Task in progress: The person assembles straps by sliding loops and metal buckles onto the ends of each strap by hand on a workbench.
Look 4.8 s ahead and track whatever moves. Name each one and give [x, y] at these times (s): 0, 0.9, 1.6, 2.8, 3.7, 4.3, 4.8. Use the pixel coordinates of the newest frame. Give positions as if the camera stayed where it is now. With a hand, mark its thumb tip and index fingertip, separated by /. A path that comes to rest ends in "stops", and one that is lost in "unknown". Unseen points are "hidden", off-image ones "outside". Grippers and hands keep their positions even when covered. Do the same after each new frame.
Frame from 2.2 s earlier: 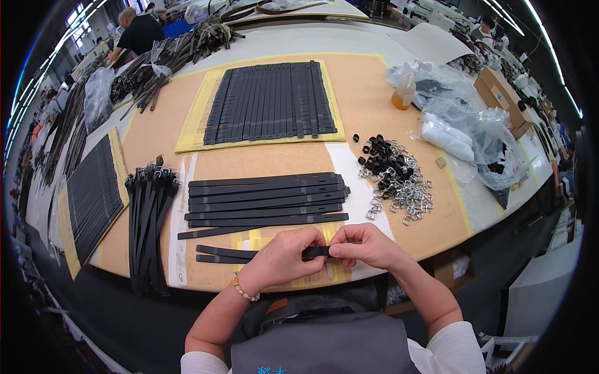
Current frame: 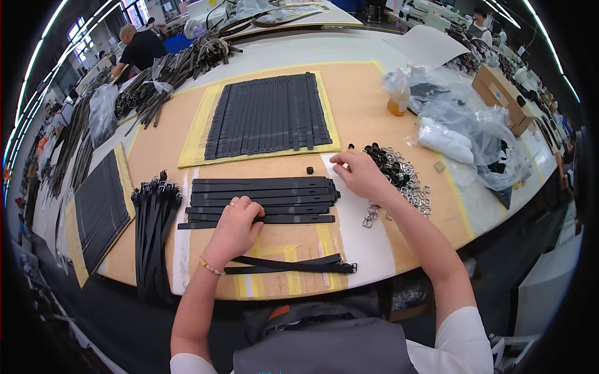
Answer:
black strap: [266, 219] [261, 218] [267, 240] [266, 248] [264, 245] [262, 247] [261, 253]
silver metal buckle: hidden hidden hidden [358, 220] [347, 228] [341, 234] [327, 236]
small black loop: [310, 170] hidden [342, 230] [338, 235] [338, 230] hidden hidden
left hand: [262, 225]/[260, 216] [308, 227]/[304, 215] [319, 242]/[317, 229] [316, 247]/[313, 236] [314, 242]/[311, 231] [320, 245]/[315, 235] [324, 249]/[319, 237]
right hand: [338, 166]/[337, 163] [352, 237]/[361, 231] [344, 239]/[340, 229] [360, 222]/[362, 220] [351, 226]/[357, 220] [344, 234]/[350, 229] [331, 240]/[338, 235]

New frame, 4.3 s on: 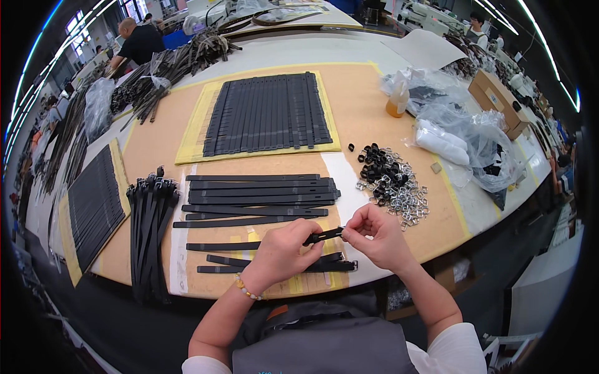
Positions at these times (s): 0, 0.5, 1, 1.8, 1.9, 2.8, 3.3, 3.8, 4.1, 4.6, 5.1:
black strap: [264, 245] [263, 251] [262, 253] [262, 256] [262, 258] [264, 256] [263, 256] [269, 255] [273, 248] [280, 255] [280, 255]
silver metal buckle: [343, 232] [328, 233] [324, 235] [331, 251] [331, 251] [330, 251] [334, 247] [338, 243] stops
left hand: [321, 243]/[316, 233] [326, 247]/[320, 235] [322, 247]/[318, 235] [326, 260]/[322, 247] [325, 263]/[325, 249] [318, 260]/[316, 246] [319, 260]/[317, 247] [320, 260]/[317, 247] [307, 254]/[306, 244] [291, 222]/[290, 211] [289, 225]/[287, 216]
right hand: [345, 232]/[352, 227] [333, 238]/[340, 232] [328, 232]/[339, 219] [329, 251]/[325, 241] [323, 258]/[320, 253] [326, 249]/[324, 252] [323, 252]/[323, 253] [320, 252]/[322, 252] [344, 228]/[350, 224] [381, 205]/[384, 201] [350, 221]/[351, 219]

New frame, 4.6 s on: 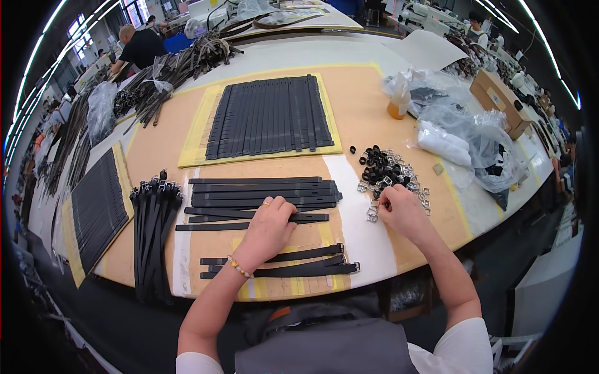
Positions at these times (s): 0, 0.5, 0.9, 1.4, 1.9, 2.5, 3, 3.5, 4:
black strap: [256, 215] [259, 219] [265, 217] [279, 235] [256, 230] [266, 236] [263, 238] [256, 236] [259, 246]
silver metal buckle: hidden hidden hidden hidden hidden [365, 218] [364, 218] [349, 217] [333, 245]
small black loop: hidden hidden [335, 215] [340, 243] [320, 224] [334, 228] [335, 229] [332, 222] hidden
left hand: [293, 224]/[292, 213] [291, 227]/[289, 218] [294, 222]/[293, 214] [313, 247]/[318, 232] [298, 237]/[296, 228] [309, 240]/[303, 229] [309, 239]/[304, 228] [307, 234]/[304, 222] [321, 253]/[319, 240]
right hand: [382, 206]/[385, 203] [351, 223]/[352, 220] [339, 214]/[335, 209] [330, 222]/[327, 219] [373, 217]/[368, 214] [369, 215]/[368, 212] [367, 213]/[369, 211] [355, 215]/[354, 213] [339, 242]/[335, 241]

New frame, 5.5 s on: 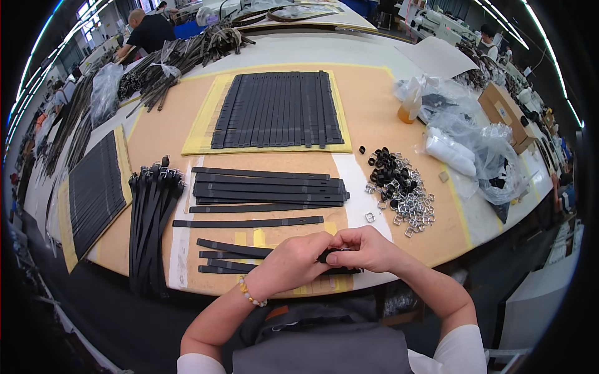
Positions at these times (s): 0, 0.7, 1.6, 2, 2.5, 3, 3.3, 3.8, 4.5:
black strap: [266, 252] [268, 252] [275, 255] [278, 255] stops
black strap: [248, 223] [248, 223] [248, 223] [248, 223] [248, 223] [251, 227] [263, 229] [272, 234] [272, 243]
silver metal buckle: hidden [336, 251] [344, 242] [348, 237] stops
small black loop: hidden hidden hidden hidden hidden [368, 230] [369, 231] [347, 231] [347, 237]
left hand: [332, 263]/[330, 249] [323, 259]/[322, 246] [320, 269]/[323, 253] [307, 261]/[308, 252] [305, 252]/[305, 243] [292, 231]/[288, 224] [303, 233]/[300, 225] [317, 242]/[317, 229] [315, 247]/[317, 232]
right hand: [328, 257]/[329, 258] [331, 251]/[336, 255] [323, 263]/[321, 264] [376, 204]/[375, 198] [381, 201]/[380, 196] [374, 236]/[370, 229] [366, 237]/[363, 226] [348, 231]/[346, 222] [371, 223]/[369, 214]

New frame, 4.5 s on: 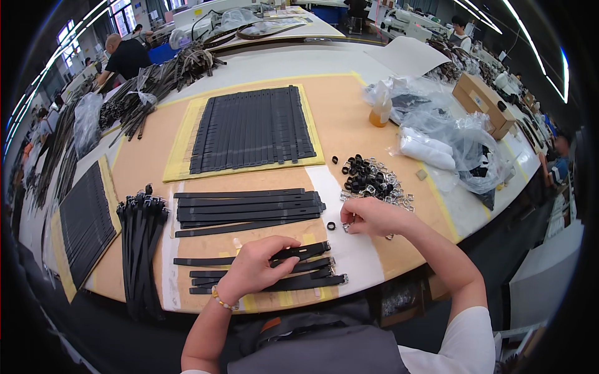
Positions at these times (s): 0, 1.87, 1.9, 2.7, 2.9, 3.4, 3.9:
black strap: [253, 259] [247, 266] [246, 266] [258, 272] [251, 272] stops
silver metal buckle: [346, 227] [345, 241] [344, 241] [336, 262] [321, 267] [325, 258] [329, 248]
left hand: [296, 259]/[296, 245] [299, 266]/[298, 253] [299, 266]/[298, 253] [308, 273]/[306, 260] [311, 278]/[309, 263] [311, 279]/[310, 264] [300, 267]/[292, 255]
right hand: [350, 229]/[348, 221] [355, 245]/[355, 239] [353, 245]/[354, 239] [339, 264]/[340, 259] [326, 272]/[328, 266] [312, 273]/[316, 266] [329, 238]/[317, 240]

